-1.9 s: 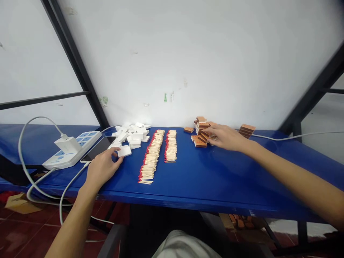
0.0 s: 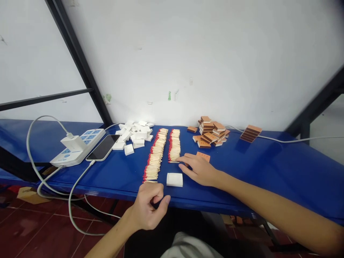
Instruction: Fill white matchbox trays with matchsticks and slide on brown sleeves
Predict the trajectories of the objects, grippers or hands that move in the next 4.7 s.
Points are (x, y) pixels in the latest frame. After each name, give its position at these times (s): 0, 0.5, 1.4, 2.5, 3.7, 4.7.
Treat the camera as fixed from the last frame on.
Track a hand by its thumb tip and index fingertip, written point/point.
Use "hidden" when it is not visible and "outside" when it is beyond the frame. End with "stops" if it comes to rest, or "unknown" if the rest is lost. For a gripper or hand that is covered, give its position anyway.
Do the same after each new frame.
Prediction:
white matchbox tray: (175, 180) (175, 180) (175, 180) (175, 180) (176, 187) (177, 187)
left hand: (166, 196)/(153, 205) (170, 202)/(160, 212) (176, 205)/(170, 215) (173, 205)/(179, 207) (174, 202)/(184, 199) (177, 203)/(186, 198)
right hand: (181, 165)/(175, 162) (182, 166)/(175, 165) (181, 166)/(179, 169) (180, 161)/(176, 162) (179, 163)/(173, 158) (180, 166)/(174, 164)

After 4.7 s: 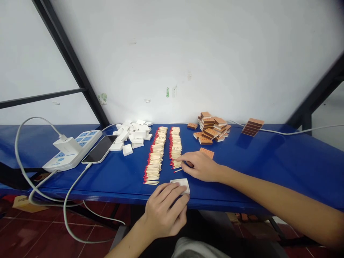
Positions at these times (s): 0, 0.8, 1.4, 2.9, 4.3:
right hand: (183, 164)/(176, 162) (180, 168)/(180, 165) (183, 161)/(182, 163) (179, 165)/(170, 168) (183, 163)/(173, 162)

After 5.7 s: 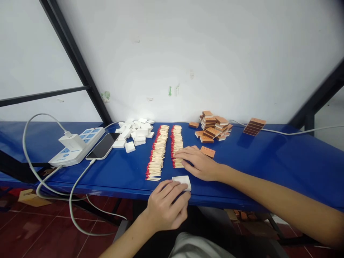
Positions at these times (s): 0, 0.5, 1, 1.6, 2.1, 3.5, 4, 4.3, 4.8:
left hand: (183, 200)/(191, 196) (182, 200)/(190, 195) (183, 200)/(191, 196) (183, 200)/(191, 196) (183, 200)/(191, 196) (168, 194)/(174, 197) (164, 187)/(168, 187) (166, 184)/(169, 177) (172, 189)/(172, 178)
right hand: (183, 162)/(172, 159) (185, 161)/(176, 161) (182, 162)/(176, 164) (183, 163)/(179, 167) (182, 164)/(177, 167) (184, 170)/(184, 173) (184, 170)/(184, 173) (184, 171)/(185, 174) (184, 167)/(182, 170)

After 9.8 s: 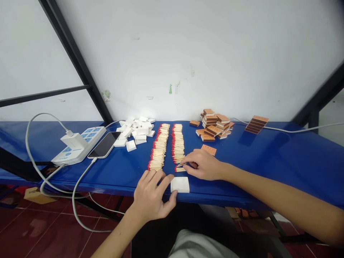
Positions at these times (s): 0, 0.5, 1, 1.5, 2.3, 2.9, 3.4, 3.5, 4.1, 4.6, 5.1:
right hand: (185, 166)/(182, 170) (184, 169)/(179, 168) (185, 166)/(183, 169) (185, 168)/(184, 170) (183, 173)/(185, 169) (183, 168)/(180, 166) (186, 171)/(179, 175) (187, 170)/(179, 176) (187, 169)/(179, 174) (186, 166)/(179, 168) (186, 165)/(179, 164)

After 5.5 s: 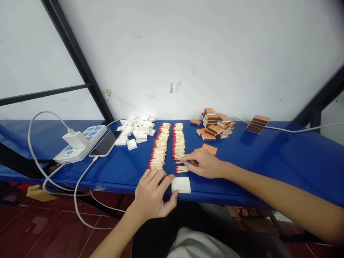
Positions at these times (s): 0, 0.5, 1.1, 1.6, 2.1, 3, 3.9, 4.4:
right hand: (186, 163)/(180, 165) (186, 164)/(180, 165) (186, 162)/(181, 164) (186, 162)/(179, 163) (186, 163)/(180, 165) (183, 172)/(180, 167) (181, 171)/(180, 170) (182, 172)/(181, 172)

